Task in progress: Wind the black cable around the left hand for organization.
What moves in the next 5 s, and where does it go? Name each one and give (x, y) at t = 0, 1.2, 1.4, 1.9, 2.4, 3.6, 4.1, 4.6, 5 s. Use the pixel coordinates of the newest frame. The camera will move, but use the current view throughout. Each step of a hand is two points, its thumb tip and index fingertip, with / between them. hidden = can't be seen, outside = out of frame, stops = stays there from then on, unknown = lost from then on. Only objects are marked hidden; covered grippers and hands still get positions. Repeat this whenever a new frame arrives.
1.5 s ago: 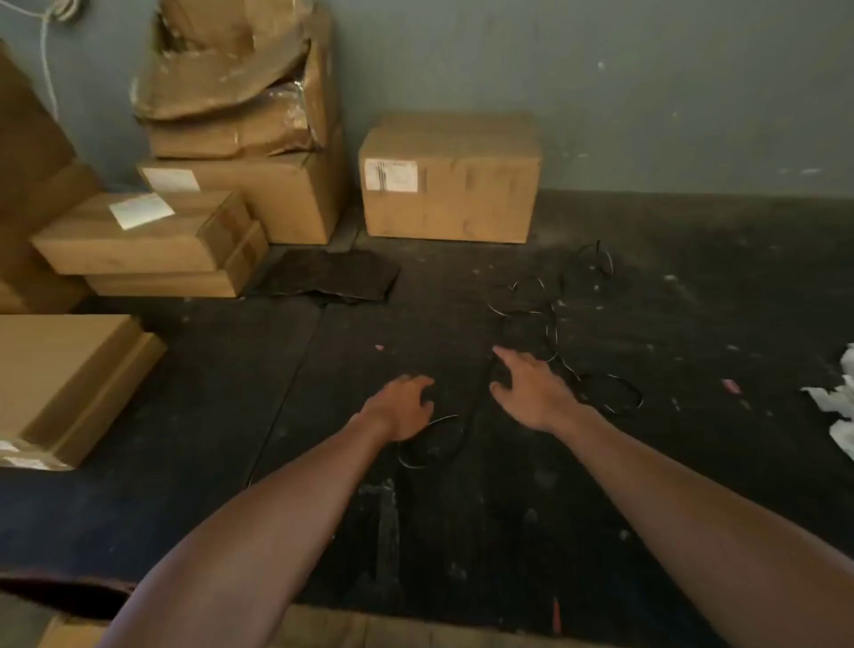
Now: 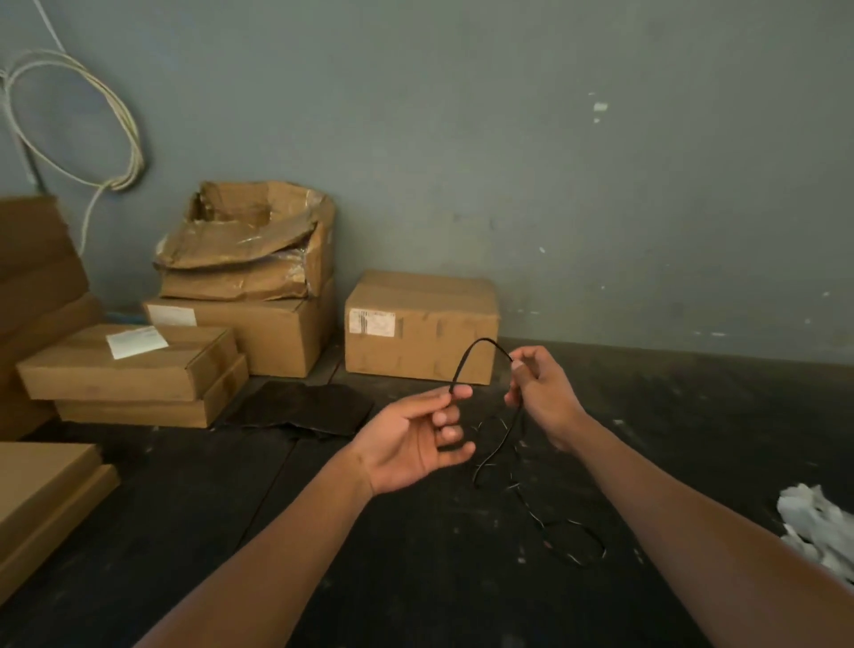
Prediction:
black cable: (507, 428) (508, 435) (480, 434) (505, 424) (513, 389) (432, 406) (434, 359) (438, 365) (432, 296)
left hand: (453, 396)/(474, 391) (469, 248)/(508, 251) (423, 224)/(453, 232) (389, 273)/(410, 273) (432, 349)/(475, 362) (430, 271)/(466, 268) (447, 335)/(483, 348) (472, 330)/(524, 338) (453, 243)/(501, 240)
right hand: (514, 359)/(506, 357) (482, 352)/(471, 362) (450, 386)/(430, 382) (455, 377)/(450, 381) (453, 304)/(441, 305) (423, 437)/(402, 442) (475, 306)/(473, 307) (489, 309)/(484, 319) (455, 377)/(442, 386)

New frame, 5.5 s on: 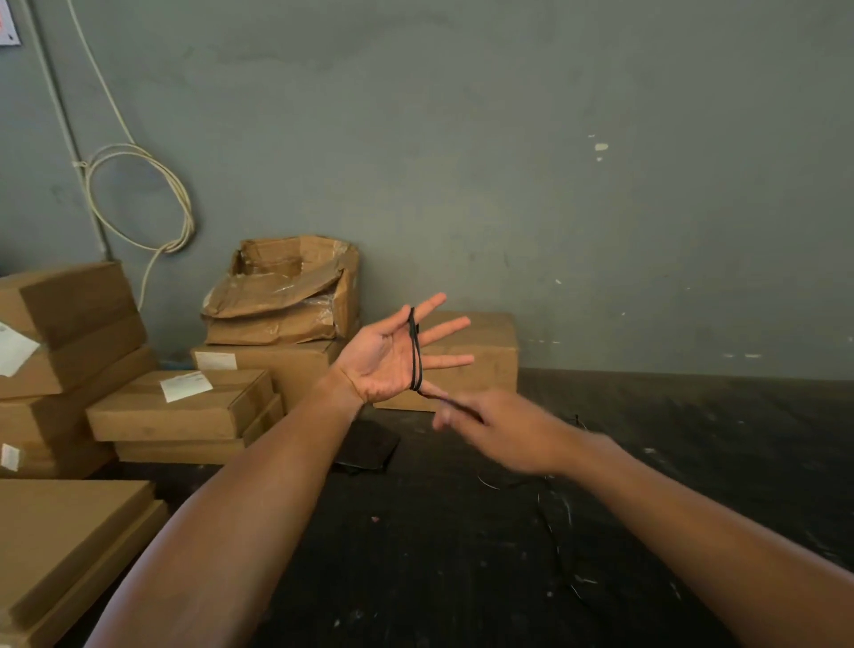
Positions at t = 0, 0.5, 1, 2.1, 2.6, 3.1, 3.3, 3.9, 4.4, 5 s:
black cable: (416, 355) (455, 394) (463, 374) (442, 368) (482, 409) (474, 374) (462, 336) (436, 378) (475, 403) (490, 370)
left hand: (423, 310)/(456, 304) (473, 356)/(514, 364) (482, 335)/(530, 339) (434, 327)/(467, 325) (501, 374)/(539, 390) (488, 335)/(540, 340) (471, 298)/(519, 299) (433, 340)/(466, 341) (483, 363)/(520, 372) (506, 330)/(553, 332)
right hand: (438, 413)/(425, 426) (471, 336)/(474, 323) (500, 325)/(497, 338) (455, 436)/(446, 443) (504, 355)/(508, 346) (501, 399)/(488, 406) (481, 463)/(463, 463) (454, 446)/(455, 452) (501, 340)/(505, 323) (513, 387)/(497, 383)

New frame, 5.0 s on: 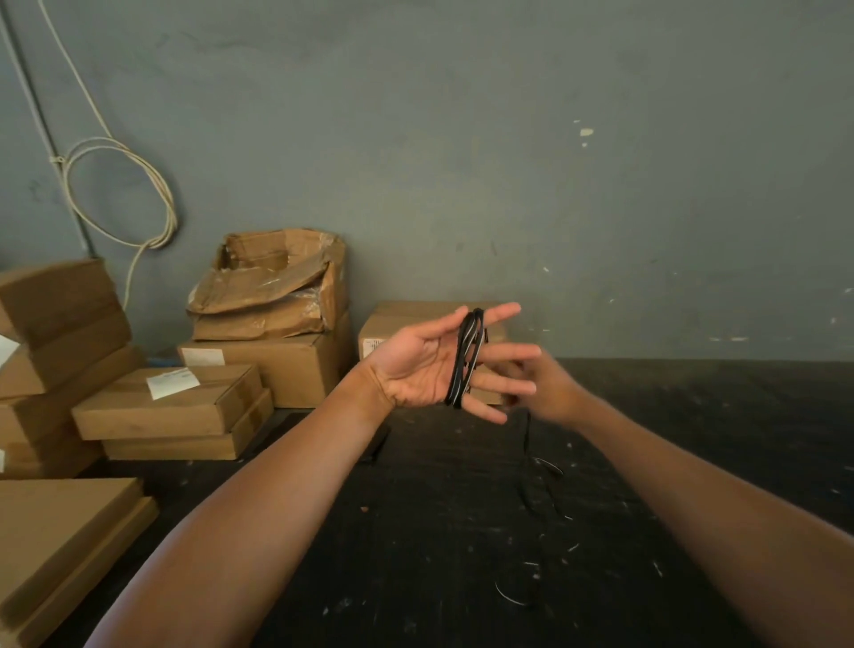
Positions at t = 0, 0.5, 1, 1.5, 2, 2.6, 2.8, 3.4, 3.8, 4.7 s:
black cable: (466, 358) (420, 332) (443, 357) (466, 371) (446, 312) (404, 320) (406, 347) (452, 399) (446, 354) (430, 368)
left hand: (479, 317)/(526, 318) (420, 295)/(451, 293) (439, 321)/(470, 321) (480, 331)/(518, 343) (460, 275)/(514, 273) (392, 286)/(422, 281) (398, 310)/(430, 310) (469, 361)/(508, 374) (457, 314)/(510, 317) (429, 332)/(458, 338)
right hand: (491, 374)/(474, 370) (433, 452)/(417, 441) (465, 365)/(473, 378) (491, 311)/(497, 302) (479, 373)/(469, 385) (408, 423)/(417, 431) (437, 358)/(444, 377) (475, 326)/(488, 322) (474, 353)/(462, 366) (451, 359)/(464, 379)

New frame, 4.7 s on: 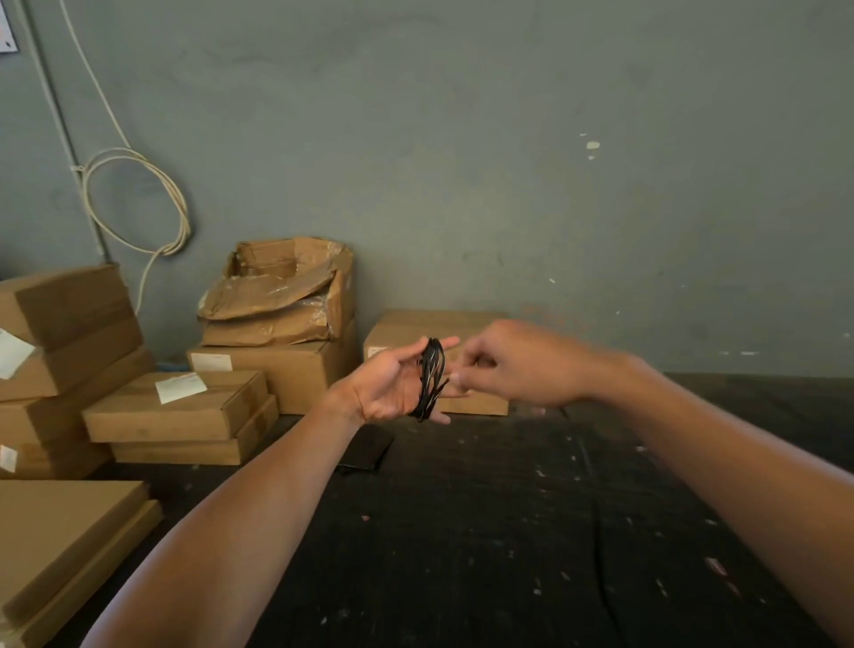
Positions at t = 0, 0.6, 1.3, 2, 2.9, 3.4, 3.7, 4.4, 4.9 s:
black cable: (430, 379) (467, 397) (409, 316) (433, 384) (463, 338) (433, 340) (434, 373) (467, 420) (457, 368)
left hand: (430, 343)/(459, 349) (479, 358)/(524, 365) (405, 278)/(442, 274) (441, 350)/(472, 357) (476, 305)/(527, 308) (428, 305)/(462, 306) (433, 339)/(465, 342) (482, 387)/(523, 404) (461, 330)/(464, 350)
right hand: (449, 372)/(462, 391) (494, 314)/(501, 320) (420, 427)/(400, 432) (463, 342)/(483, 343) (451, 421)/(431, 426) (436, 442)/(417, 434) (474, 391)/(468, 409) (519, 324)/(517, 334) (490, 360)/(485, 371)

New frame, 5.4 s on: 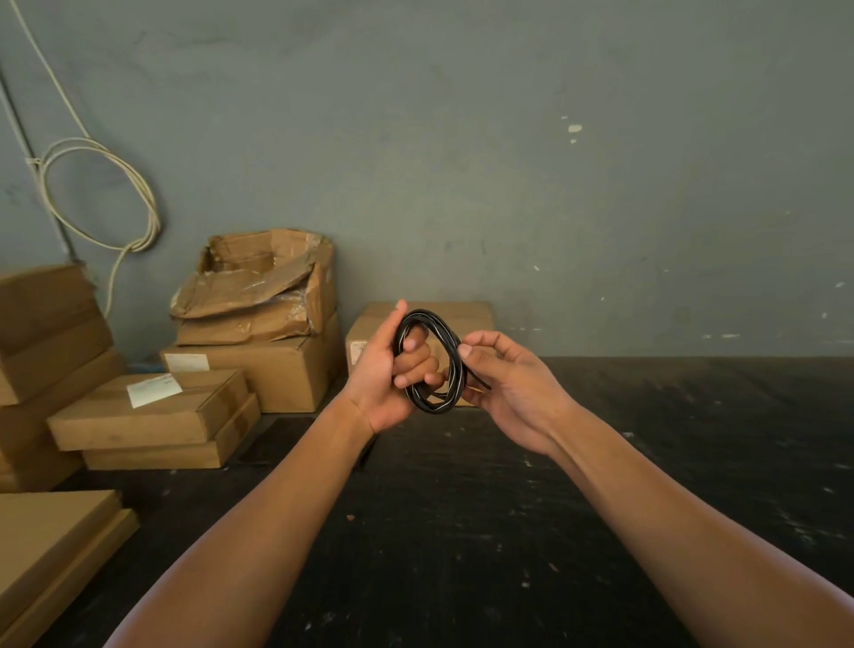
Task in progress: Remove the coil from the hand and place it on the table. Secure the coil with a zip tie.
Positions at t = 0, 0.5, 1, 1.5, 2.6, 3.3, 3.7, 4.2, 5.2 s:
black cable: (430, 361) (442, 382) (487, 405) (488, 420) (510, 469) (553, 601) outside (537, 632) (529, 537)
small black tie: hidden hidden hidden hidden outside outside outside (555, 590) (537, 497)
left hand: (408, 305)/(412, 349) (396, 345)/(429, 375) (439, 379)/(462, 384) (469, 392)/(481, 403) (500, 432)/(515, 450) (546, 557)/(552, 591) (546, 611)/(552, 636) (545, 560)/(559, 589) (511, 496)/(522, 508)
right hand: (458, 352)/(462, 343) (455, 382)/(459, 350) (501, 379)/(484, 361) (490, 393)/(488, 378) (519, 437)/(517, 425) outside/(632, 645) outside (550, 588)/(539, 577) (550, 517)/(545, 502)

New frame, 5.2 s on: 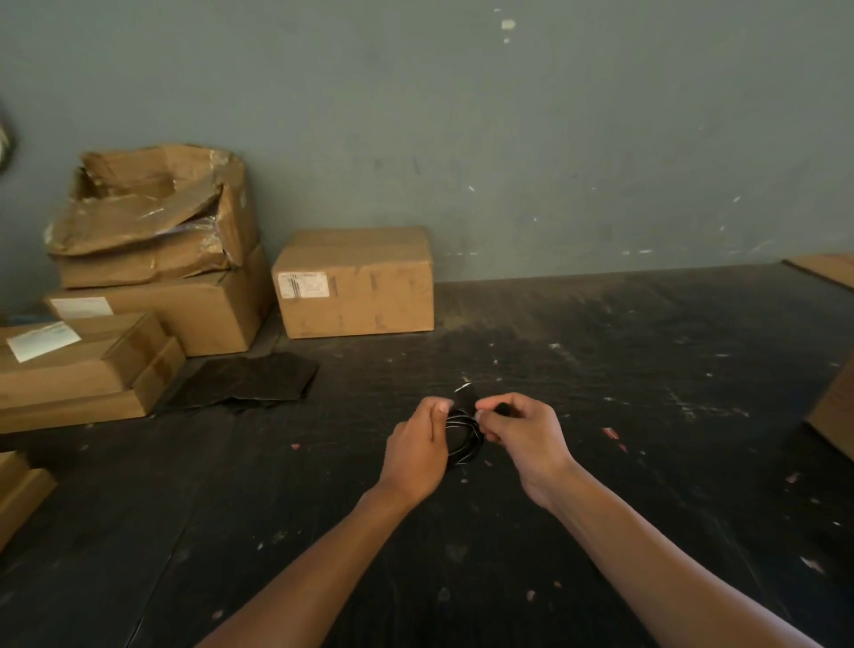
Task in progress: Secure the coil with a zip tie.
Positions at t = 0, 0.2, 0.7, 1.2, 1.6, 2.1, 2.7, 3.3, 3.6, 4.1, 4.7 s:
black cable: (462, 437) (447, 428) (457, 426) (457, 428) (473, 424) (471, 450) (483, 457) (485, 434) (478, 413) (464, 415) (463, 437)
small black tie: (466, 397) (455, 422) (452, 439) (451, 435) (453, 409) (463, 411) (488, 426) (511, 402) (517, 397) (501, 422) (498, 440)
left hand: (445, 403)/(456, 413) (426, 395)/(434, 407) (438, 406)/(438, 410) (441, 415)/(440, 419) (449, 409)/(462, 420) (458, 411)/(474, 420) (479, 426)/(477, 452) (480, 406)/(481, 401) (465, 407)/(472, 396) (453, 401)/(454, 392) (458, 408)/(460, 414)
right hand: (481, 416)/(476, 404) (473, 439)/(467, 424) (456, 452)/(448, 441) (455, 442)/(450, 435) (470, 440)/(467, 423) (482, 432)/(471, 418) (490, 428)/(490, 401) (518, 406)/(509, 397) (518, 407)/(512, 395) (499, 432)/(491, 420) (495, 453)/(482, 433)

